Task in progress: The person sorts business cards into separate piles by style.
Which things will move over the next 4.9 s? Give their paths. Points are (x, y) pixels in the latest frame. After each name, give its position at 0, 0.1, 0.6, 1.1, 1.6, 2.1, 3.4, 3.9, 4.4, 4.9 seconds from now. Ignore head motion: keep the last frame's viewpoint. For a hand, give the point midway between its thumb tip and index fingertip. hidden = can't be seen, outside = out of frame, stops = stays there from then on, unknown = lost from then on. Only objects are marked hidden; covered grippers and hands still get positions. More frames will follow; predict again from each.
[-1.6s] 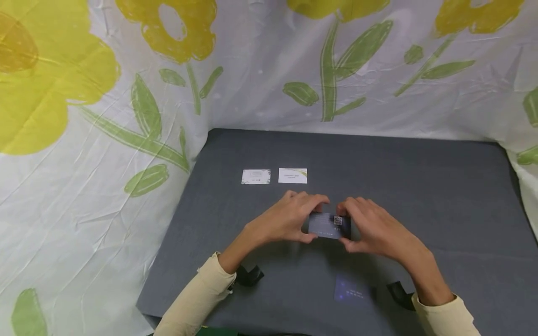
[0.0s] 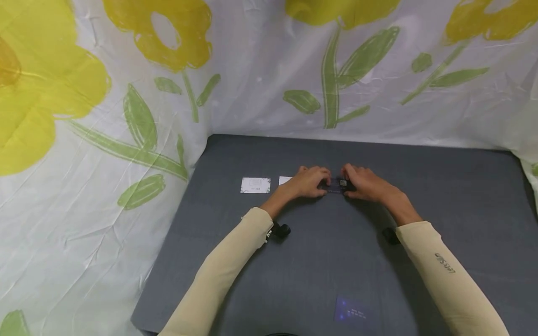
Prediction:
purple business card: (355, 312) (355, 312) (355, 312) (355, 312) (355, 312) (355, 312) (354, 308) (364, 281) (364, 274) (346, 223)
left hand: (323, 190) (323, 189) (319, 197) (315, 216) (323, 232) (334, 270) (344, 302) (345, 277) (344, 271) (329, 222)
right hand: (338, 185) (337, 185) (352, 200) (357, 218) (355, 226) (362, 272) (355, 304) (367, 282) (367, 275) (352, 222)

